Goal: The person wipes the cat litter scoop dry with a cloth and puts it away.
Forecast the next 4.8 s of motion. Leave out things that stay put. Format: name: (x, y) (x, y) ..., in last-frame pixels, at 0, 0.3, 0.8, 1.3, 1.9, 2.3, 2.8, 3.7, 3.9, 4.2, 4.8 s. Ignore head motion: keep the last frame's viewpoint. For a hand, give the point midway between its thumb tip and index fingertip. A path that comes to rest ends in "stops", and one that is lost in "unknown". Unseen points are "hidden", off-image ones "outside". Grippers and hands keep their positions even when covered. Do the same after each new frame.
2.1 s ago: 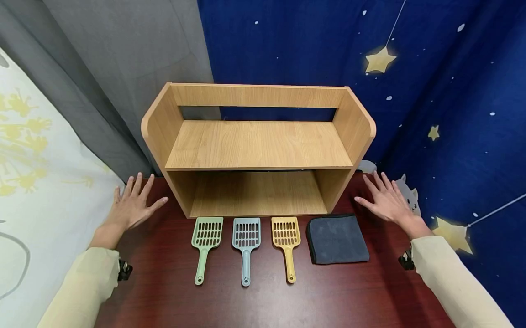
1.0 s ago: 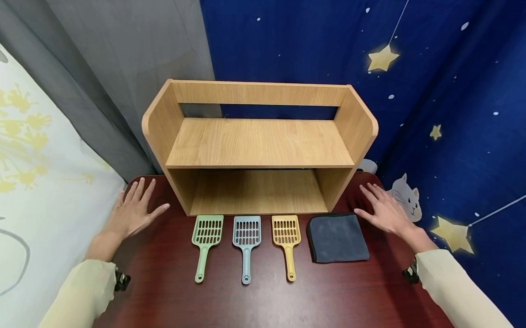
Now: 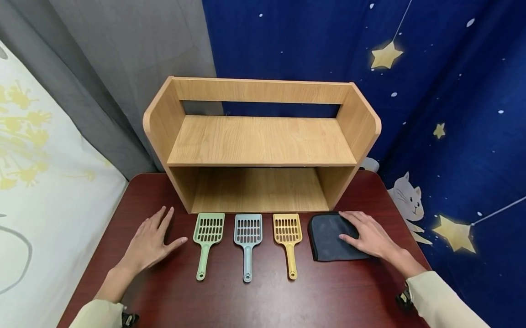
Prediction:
green litter scoop: (208, 236) (208, 236) (208, 236) (208, 236) (210, 235) (212, 234) (212, 231) (212, 226) (214, 222) (222, 219) (243, 215)
dark grey folded cloth: (338, 237) (338, 237) (338, 237) (338, 237) (336, 237) (339, 237) (339, 236) (339, 232) (336, 230) (336, 224) (331, 211)
left hand: (173, 225) (183, 232) (192, 242) (197, 243) (198, 243) (197, 245) (196, 250) (191, 237) (193, 232) (200, 228) (221, 221)
right hand: (336, 226) (326, 226) (315, 222) (312, 223) (311, 221) (315, 219) (324, 213) (331, 213) (332, 213) (333, 211) (332, 203)

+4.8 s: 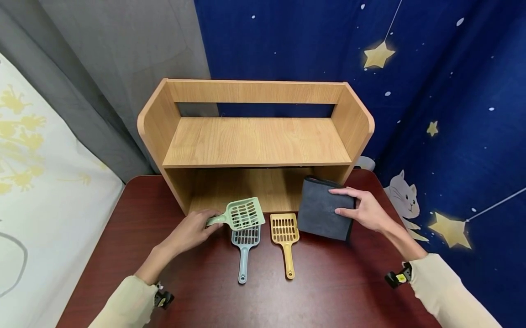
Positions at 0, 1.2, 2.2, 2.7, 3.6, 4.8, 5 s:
green litter scoop: (240, 216) (273, 224) (272, 225) (265, 224) (261, 220) (259, 218) (264, 216)
dark grey folded cloth: (326, 210) (278, 198) (272, 198) (286, 200) (283, 213) (280, 214) (287, 212)
left hand: (217, 222) (251, 225) (249, 226) (243, 224) (246, 221) (252, 219) (249, 218)
right hand: (328, 202) (278, 196) (272, 198) (284, 198) (270, 208) (265, 205) (278, 202)

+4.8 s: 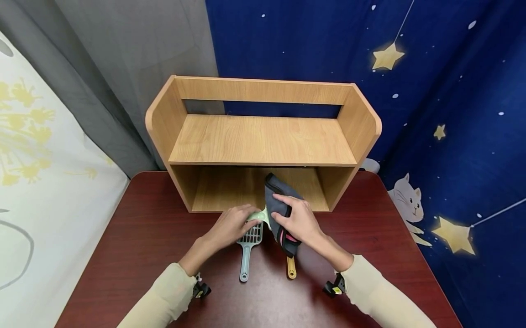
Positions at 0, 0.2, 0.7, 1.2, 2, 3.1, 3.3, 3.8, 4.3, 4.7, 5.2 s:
green litter scoop: (263, 217) (268, 215) (266, 212) (272, 209) (270, 210) (267, 209) (264, 209) (265, 203) stops
dark grey folded cloth: (284, 213) (291, 212) (309, 207) (299, 214) (304, 210) (306, 208) (310, 208) (296, 216) (294, 212) (284, 218) (297, 214)
left hand: (256, 218) (253, 216) (242, 216) (247, 215) (246, 215) (243, 215) (241, 214) (244, 210) stops
right hand: (269, 204) (282, 202) (306, 195) (297, 199) (306, 195) (311, 193) (315, 195) (293, 212) (289, 208) (278, 214) (294, 209)

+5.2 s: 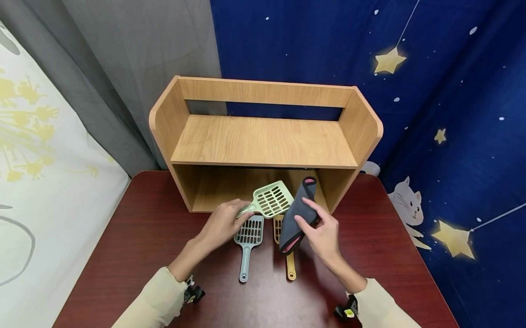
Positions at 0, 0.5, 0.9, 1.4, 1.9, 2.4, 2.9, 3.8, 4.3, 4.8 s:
green litter scoop: (268, 200) (265, 197) (252, 170) (227, 137) (216, 130) (214, 131) (219, 130) (223, 128) stops
dark grey folded cloth: (298, 215) (311, 216) (315, 222) (326, 219) (335, 217) (335, 217) (336, 217) (337, 216) (340, 216) (335, 218)
left hand: (248, 209) (239, 205) (226, 179) (206, 148) (198, 139) (197, 138) (211, 147) (213, 136) (208, 155) (225, 212)
right hand: (295, 210) (312, 208) (317, 211) (327, 209) (336, 207) (336, 208) (337, 208) (339, 207) (342, 207) (337, 210)

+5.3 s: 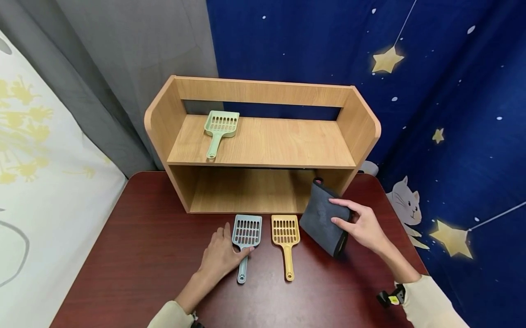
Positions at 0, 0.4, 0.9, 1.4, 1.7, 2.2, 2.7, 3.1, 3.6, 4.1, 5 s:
light blue litter scoop: (246, 239) (246, 239) (246, 237) (247, 236) (246, 235) (244, 224) (264, 216) (269, 214) (273, 214) (271, 214) (275, 213)
dark grey folded cloth: (325, 218) (314, 219) (302, 216) (298, 214) (300, 212) (305, 208) (296, 209) (287, 209) (297, 211) (292, 210) (309, 210)
left hand: (234, 238) (236, 241) (230, 244) (230, 246) (228, 242) (226, 230) (243, 219) (258, 214) (263, 215) (261, 214) (255, 214)
right hand: (326, 211) (314, 212) (302, 210) (297, 206) (298, 205) (303, 200) (287, 198) (272, 201) (281, 200) (275, 202) (302, 197)

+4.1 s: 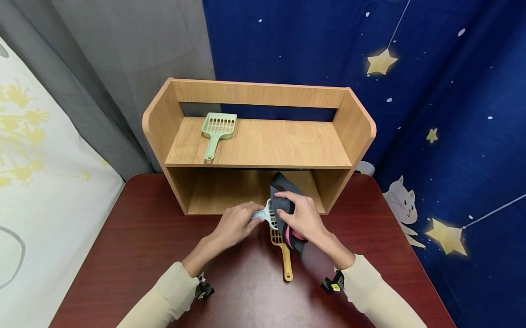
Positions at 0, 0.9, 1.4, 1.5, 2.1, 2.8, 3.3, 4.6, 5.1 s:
light blue litter scoop: (269, 214) (273, 213) (273, 219) (275, 221) (287, 227) (277, 223) (285, 227) (275, 202) (273, 203)
dark grey folded cloth: (289, 210) (306, 210) (310, 203) (305, 201) (279, 197) (294, 197) (279, 197) (288, 222) (297, 217)
left hand: (259, 215) (253, 214) (251, 218) (254, 221) (264, 224) (255, 221) (261, 224) (255, 209) (251, 210)
right hand: (272, 202) (299, 197) (307, 194) (304, 195) (282, 196) (295, 194) (282, 197) (295, 197) (301, 193)

